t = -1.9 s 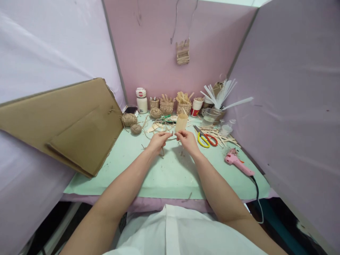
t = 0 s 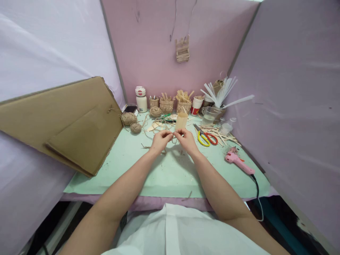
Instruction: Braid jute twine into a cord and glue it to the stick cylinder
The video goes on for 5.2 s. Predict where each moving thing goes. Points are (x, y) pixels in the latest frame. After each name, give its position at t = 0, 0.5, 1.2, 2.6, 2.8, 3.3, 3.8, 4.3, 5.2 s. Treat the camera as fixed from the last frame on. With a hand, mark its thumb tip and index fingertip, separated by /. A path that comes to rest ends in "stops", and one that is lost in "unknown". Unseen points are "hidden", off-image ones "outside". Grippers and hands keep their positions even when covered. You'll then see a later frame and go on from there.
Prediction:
braided jute twine cord: (173, 137) (174, 137) (173, 137) (173, 137) (176, 138) (175, 137) (165, 140) (164, 141) (172, 129)
left hand: (173, 135)/(173, 135) (172, 135)/(174, 135) (173, 133)/(173, 135) (175, 134)/(174, 137) (177, 136)/(176, 139) (175, 133)/(175, 136) (154, 135)/(153, 137) (147, 148)/(148, 148) unknown
right hand: (175, 132)/(175, 135) (176, 131)/(175, 134) (177, 133)/(175, 136) (176, 134)/(175, 136) (182, 132)/(182, 133) (180, 128)/(175, 128) (185, 127)/(184, 130) (181, 133)/(180, 135) (176, 131)/(173, 134)

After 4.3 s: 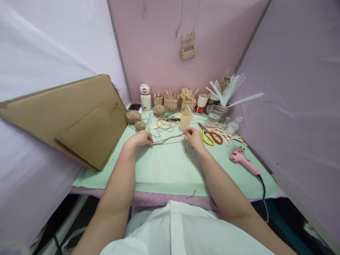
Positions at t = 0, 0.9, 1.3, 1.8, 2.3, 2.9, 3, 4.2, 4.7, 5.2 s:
braided jute twine cord: (168, 139) (177, 127) (174, 132) (174, 132) (174, 132) (174, 131) (174, 129) (164, 126) stops
right hand: (185, 131)/(184, 133) (181, 129)/(178, 132) (176, 133)/(174, 137) (175, 137)/(174, 138) (175, 133)/(173, 131) (176, 132)/(175, 130) (174, 132)/(173, 129) (181, 131)/(179, 136) stops

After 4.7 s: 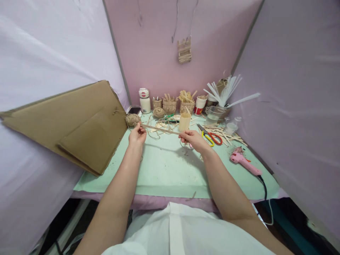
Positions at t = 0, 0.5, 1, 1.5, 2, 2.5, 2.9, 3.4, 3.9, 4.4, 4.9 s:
braided jute twine cord: (163, 130) (162, 128) (163, 128) (162, 129) (171, 139) (175, 139) (175, 137) (176, 136) (176, 137) (177, 136) (175, 134)
left hand: (139, 124)/(140, 122) (140, 120)/(140, 120) (144, 118)/(143, 118) (140, 122)/(138, 121) (169, 130)/(171, 129) (176, 138)/(173, 143) (175, 135)/(173, 139) (175, 135)/(174, 138) (176, 136)/(175, 139) (175, 135)/(174, 137) (172, 132)/(171, 134)
right hand: (179, 133)/(179, 138) (180, 133)/(180, 137) (180, 136)/(181, 140) (181, 132)/(180, 137) (176, 139)/(177, 143) (178, 135)/(177, 143) (179, 131)/(177, 140) (179, 133)/(178, 135) (180, 131)/(179, 132) stops

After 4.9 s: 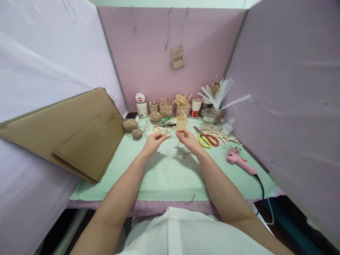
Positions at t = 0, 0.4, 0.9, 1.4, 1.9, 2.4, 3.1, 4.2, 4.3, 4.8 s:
braided jute twine cord: (172, 137) (167, 134) (170, 138) (173, 138) (172, 137) (172, 136) (171, 136) (167, 146) (167, 146) (168, 153)
right hand: (176, 133)/(177, 133) (188, 127)/(190, 127) (172, 140)/(170, 135) (174, 134)/(175, 138) (178, 132)/(180, 137) (176, 133)/(173, 134) (173, 137)/(171, 137) (174, 137)/(171, 137) (173, 137)/(171, 138) (193, 128)/(192, 125)

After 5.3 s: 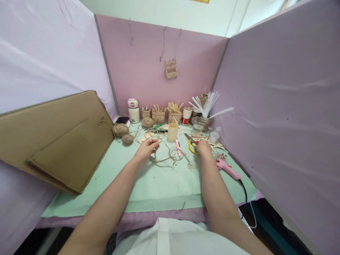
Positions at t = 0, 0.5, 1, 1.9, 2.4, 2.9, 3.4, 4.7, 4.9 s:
braided jute twine cord: (160, 160) (163, 160) (163, 161) (151, 166) (150, 166) (150, 166) (151, 166) (163, 165) (163, 165)
scissors with red and yellow handles: (193, 145) (194, 140) (196, 135) (164, 154) (165, 154) (164, 153) (166, 150) (193, 147) (193, 147)
left hand: (161, 142)/(158, 144) (162, 143)/(159, 145) (162, 143)/(159, 145) (149, 137)/(148, 138) (147, 136)/(145, 137) (155, 139)/(154, 140) (154, 138)/(153, 139) (163, 150)/(165, 152) (164, 151)/(165, 152)
right hand: (196, 148)/(198, 145) (194, 142)/(193, 145) (193, 135)/(195, 136) (159, 156)/(164, 160) (159, 156)/(165, 160) (159, 154)/(165, 158) (161, 151)/(166, 155) (166, 151)/(166, 152) (167, 152)/(166, 153)

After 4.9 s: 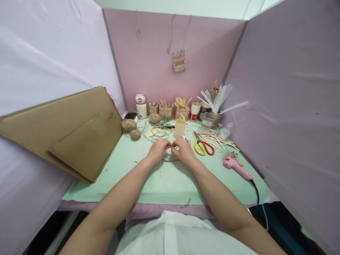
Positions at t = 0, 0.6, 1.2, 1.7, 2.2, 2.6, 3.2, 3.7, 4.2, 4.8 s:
thin jute twine strand: (172, 146) (175, 142) (176, 142) (175, 134) (173, 134) (174, 131) (173, 140) (170, 136) (170, 141) (142, 144)
left hand: (170, 146)/(172, 148) (173, 144)/(171, 142) (175, 143)/(172, 139) (158, 137)/(159, 139) (153, 133)/(155, 135) (155, 131)/(154, 129) (165, 136)/(164, 135) (164, 135)/(163, 130) (168, 136)/(168, 138) (136, 122)/(137, 123)
right hand: (173, 147)/(173, 148) (178, 138)/(176, 140) (178, 137)/(178, 141) (198, 128)/(199, 131) (198, 128)/(200, 132) (199, 127)/(199, 131) (191, 133)/(194, 128) (177, 139)/(176, 143) (172, 144)/(171, 146) (192, 134)/(194, 132)

